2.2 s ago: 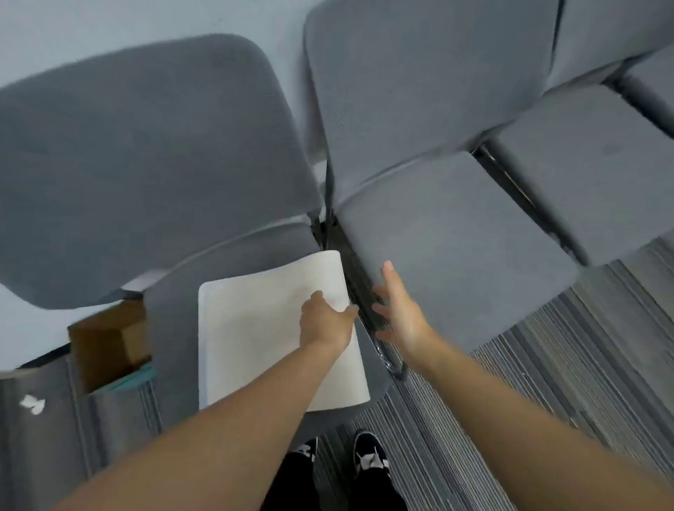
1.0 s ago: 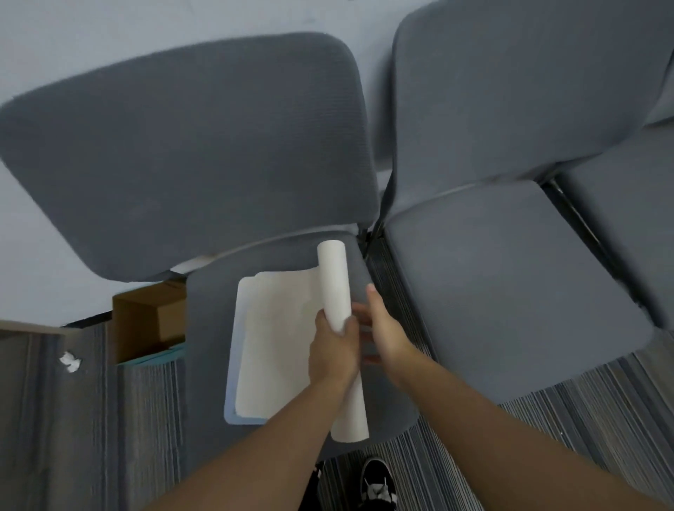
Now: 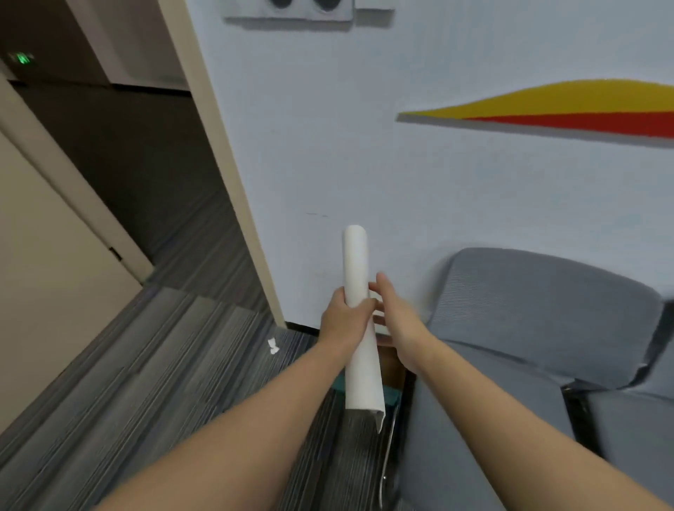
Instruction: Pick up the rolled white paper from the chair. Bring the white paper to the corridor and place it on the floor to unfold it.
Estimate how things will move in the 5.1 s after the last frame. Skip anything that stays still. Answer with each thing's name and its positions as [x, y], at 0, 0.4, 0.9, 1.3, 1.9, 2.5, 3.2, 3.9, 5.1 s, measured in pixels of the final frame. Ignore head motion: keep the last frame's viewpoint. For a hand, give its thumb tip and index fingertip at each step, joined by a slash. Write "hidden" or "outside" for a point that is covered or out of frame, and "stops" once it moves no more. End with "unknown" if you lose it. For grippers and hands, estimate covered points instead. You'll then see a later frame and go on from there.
large white paper sheet: [360, 325] [162, 286] [75, 238] [61, 212] [52, 204] [114, 255] [173, 320] [195, 332] [208, 333]
left hand: [374, 299]/[361, 288] [179, 261]/[180, 256] [84, 215]/[86, 217] [72, 198]/[76, 198] [72, 202]/[80, 202] [128, 251]/[132, 251] [182, 306]/[183, 302] [202, 326]/[206, 321] [223, 337]/[220, 323]
right hand: [378, 274]/[359, 287] [172, 234]/[161, 251] [76, 193]/[84, 211] [65, 175]/[72, 190] [71, 193]/[73, 194] [128, 250]/[131, 247] [185, 309]/[192, 307] [202, 327]/[211, 323] [224, 341]/[233, 331]

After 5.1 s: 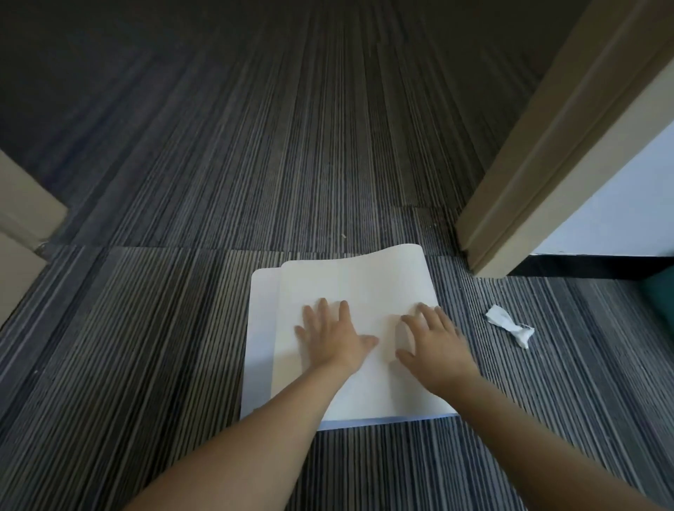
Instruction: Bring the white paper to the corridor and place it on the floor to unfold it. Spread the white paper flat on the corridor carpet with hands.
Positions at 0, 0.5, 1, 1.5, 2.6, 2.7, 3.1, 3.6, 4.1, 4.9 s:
large white paper sheet: [350, 337] [329, 339] [257, 340] [225, 341] [195, 340] [191, 341] [165, 343] [156, 345] [149, 345] [121, 344]
left hand: [375, 334]/[340, 300] [315, 339]/[296, 306] [219, 347]/[208, 312] [213, 375]/[198, 333] [321, 356]/[290, 294] [312, 347]/[282, 290] [265, 346]/[248, 298] [264, 363]/[259, 318] [230, 385]/[224, 343] [235, 367]/[242, 327]
right hand: [398, 345]/[404, 312] [351, 348]/[362, 312] [283, 342]/[297, 302] [248, 348]/[261, 312] [305, 309]/[323, 297] [318, 301]/[325, 294] [294, 310]/[294, 333] [258, 336]/[282, 295] [222, 372]/[233, 337] [206, 417]/[231, 346]

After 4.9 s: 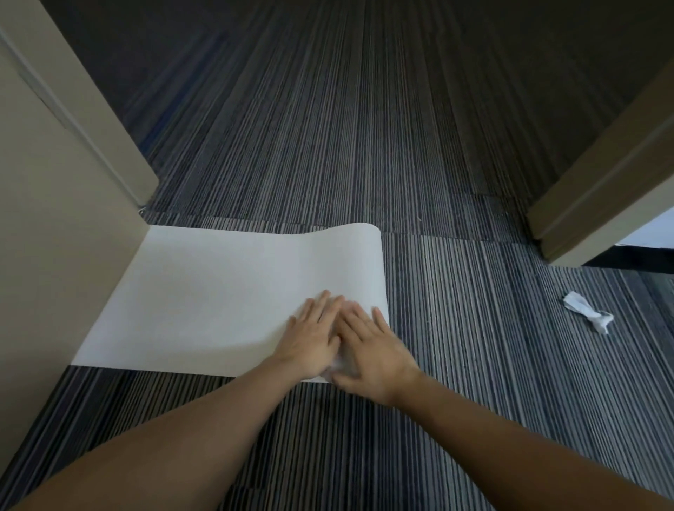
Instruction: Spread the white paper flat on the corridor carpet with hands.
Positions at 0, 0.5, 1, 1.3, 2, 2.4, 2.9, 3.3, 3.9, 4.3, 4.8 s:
large white paper sheet: [242, 300] [251, 305] [295, 318] [282, 315] [245, 319] [244, 320] [244, 325] [267, 331] [329, 337] [350, 335] [377, 339]
left hand: [335, 330]/[339, 294] [385, 324]/[371, 294] [427, 368]/[406, 316] [384, 378]/[380, 336] [344, 344]/[329, 307] [348, 340]/[333, 305] [346, 341]/[331, 306] [369, 343]/[353, 307] [433, 348]/[416, 309] [401, 340]/[395, 299] [338, 339]/[329, 298]
right hand: [325, 368]/[337, 309] [391, 378]/[392, 314] [391, 364]/[390, 329] [416, 338]/[425, 297] [351, 363]/[356, 323] [371, 343]/[377, 300] [386, 325]/[383, 276] [391, 351]/[399, 313] [438, 348]/[449, 315] [404, 335]/[412, 307] [390, 342]/[402, 309]

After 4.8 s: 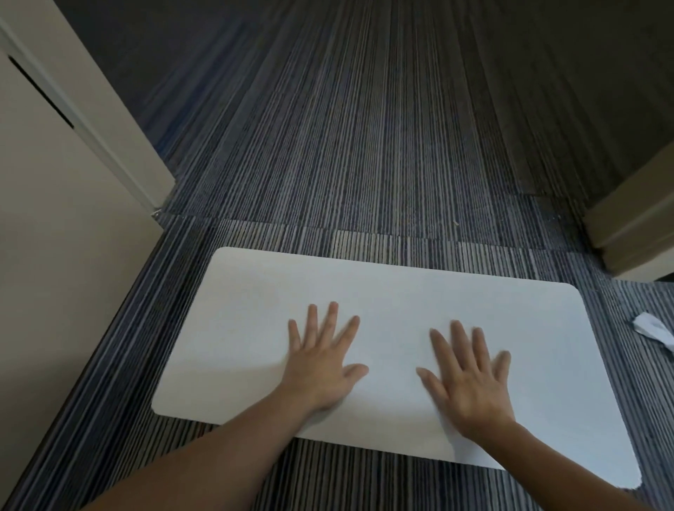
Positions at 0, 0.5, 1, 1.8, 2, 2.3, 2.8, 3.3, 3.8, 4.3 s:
left hand: [365, 362]/[355, 314] [369, 366]/[358, 314] [295, 302]/[275, 264] [254, 291]/[250, 247] [259, 292]/[251, 248] [254, 288]/[249, 248] [257, 281]/[246, 244] [292, 288]/[283, 253] [307, 298]/[297, 256] [334, 294]/[326, 259]
right hand: [426, 368]/[439, 329] [423, 369]/[438, 325] [308, 321]/[319, 283] [249, 308]/[242, 253] [249, 308]/[243, 252] [246, 307]/[242, 251] [247, 303]/[249, 251] [278, 305]/[284, 259] [320, 310]/[339, 258] [327, 313]/[340, 261]

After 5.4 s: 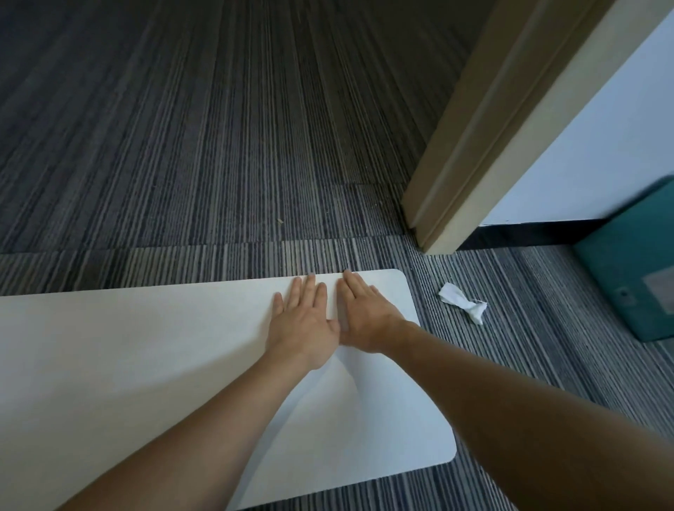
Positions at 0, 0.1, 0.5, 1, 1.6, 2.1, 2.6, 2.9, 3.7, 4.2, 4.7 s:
left hand: [330, 312]/[320, 277] [347, 311]/[337, 276] [382, 310]/[368, 274] [387, 334]/[374, 294] [341, 459]/[334, 400] [333, 485]/[334, 404] [377, 479]/[408, 415] [378, 475]/[407, 418] outside/[133, 442] outside outside
right hand: [325, 329]/[341, 272] [341, 329]/[360, 271] [374, 327]/[393, 270] [376, 351]/[401, 294] [337, 482]/[371, 398] [378, 490]/[418, 392] [430, 481]/[462, 395] [440, 471]/[474, 384] outside/[171, 423] outside/[82, 432] outside/[75, 430]

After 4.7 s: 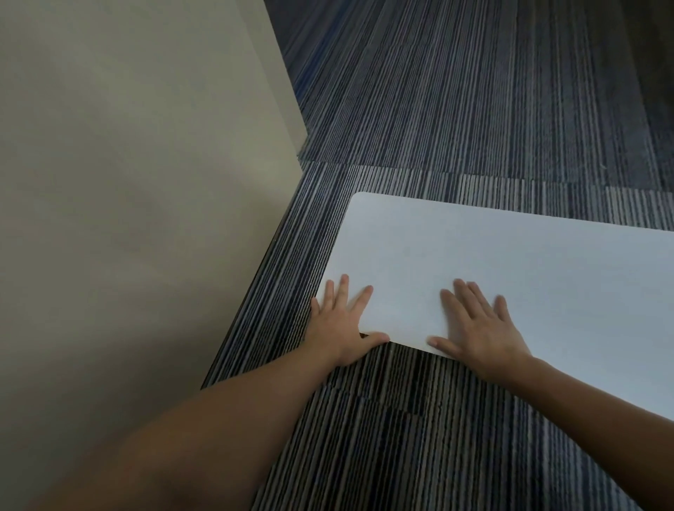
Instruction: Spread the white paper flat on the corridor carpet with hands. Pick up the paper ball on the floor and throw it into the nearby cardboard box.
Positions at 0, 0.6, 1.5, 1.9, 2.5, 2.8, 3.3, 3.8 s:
left hand: [388, 334]/[367, 283] [519, 321]/[511, 279] outside outside outside outside unknown
right hand: [431, 335]/[447, 286] [532, 327]/[543, 289] outside outside outside outside unknown

